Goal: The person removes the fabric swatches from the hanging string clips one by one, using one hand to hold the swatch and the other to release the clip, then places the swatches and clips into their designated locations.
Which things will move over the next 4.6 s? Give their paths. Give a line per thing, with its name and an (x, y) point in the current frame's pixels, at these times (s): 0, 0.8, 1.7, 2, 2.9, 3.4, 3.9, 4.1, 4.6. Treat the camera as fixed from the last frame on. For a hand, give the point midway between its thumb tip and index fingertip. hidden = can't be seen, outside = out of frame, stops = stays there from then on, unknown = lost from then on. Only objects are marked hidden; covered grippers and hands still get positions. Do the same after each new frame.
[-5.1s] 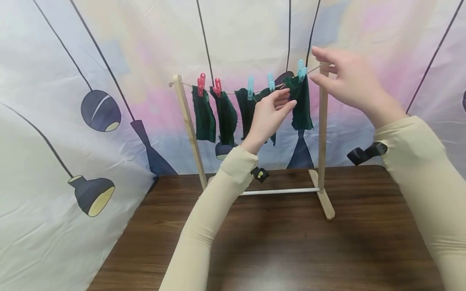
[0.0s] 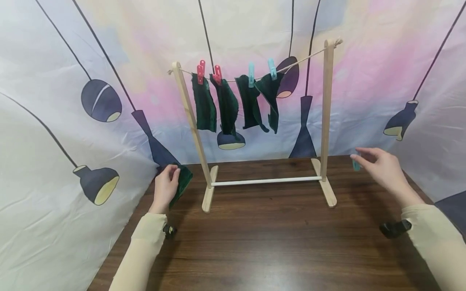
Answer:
dark green fabric swatch: (183, 181) (192, 194) (197, 194) stops
light blue clothespin: (355, 161) (347, 189) (342, 195) stops
left hand: (172, 168) (182, 183) (188, 187) (188, 187) (178, 171) (172, 149) (186, 139) (199, 134) (226, 118)
right hand: (350, 152) (340, 181) (335, 188) (333, 189) (339, 170) (351, 147) (347, 131) (338, 119) (304, 95)

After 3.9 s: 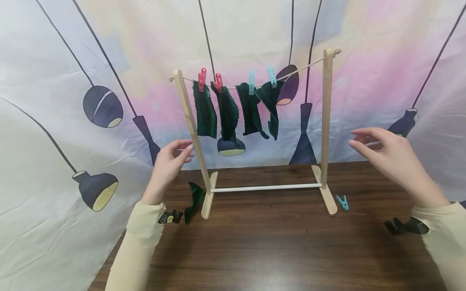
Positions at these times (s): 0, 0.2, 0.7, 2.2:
left hand: (186, 144) (199, 140) (227, 124) (261, 95)
right hand: (346, 138) (337, 126) (304, 103) (263, 73)

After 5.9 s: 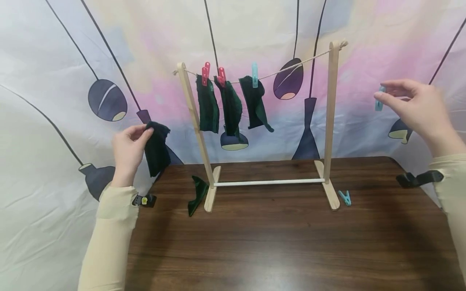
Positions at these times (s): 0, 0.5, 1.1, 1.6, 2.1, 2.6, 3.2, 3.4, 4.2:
dark green fabric swatch: (157, 149) (164, 179) (169, 195) (177, 196) (180, 198) (181, 198) (179, 199) stops
light blue clothespin: (380, 99) (378, 135) (375, 168) (370, 188) (364, 195) (359, 197) stops
left hand: (144, 127) (152, 160) (159, 179) (171, 181) (176, 187) (178, 189) (176, 187) (173, 181) (179, 161)
right hand: (376, 88) (370, 125) (369, 159) (364, 176) (357, 187) (351, 190) (355, 187) (359, 181) (352, 159)

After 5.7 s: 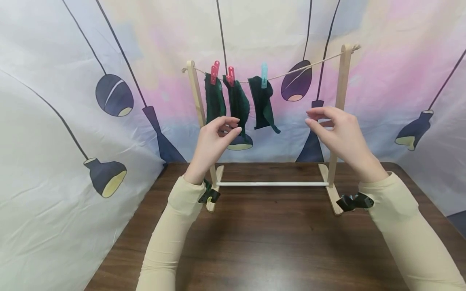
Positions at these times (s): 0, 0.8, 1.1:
left hand: (234, 126) (246, 108) (249, 103)
right hand: (302, 116) (281, 83) (273, 71)

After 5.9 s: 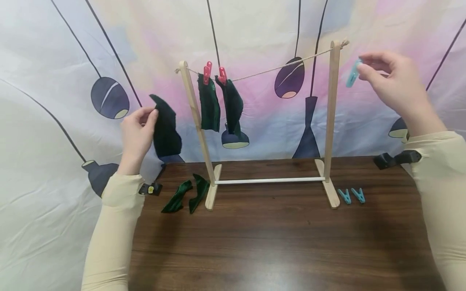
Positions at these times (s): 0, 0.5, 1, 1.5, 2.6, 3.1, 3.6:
dark green fabric swatch: (166, 128) (150, 154) (158, 179) (165, 190) (167, 197) stops
light blue clothespin: (354, 74) (375, 101) (380, 143) (381, 171) hidden hidden (382, 197)
left hand: (149, 108) (136, 138) (147, 164) (154, 180) (159, 189) (160, 189) (157, 183)
right hand: (353, 62) (375, 89) (375, 133) (375, 162) unknown

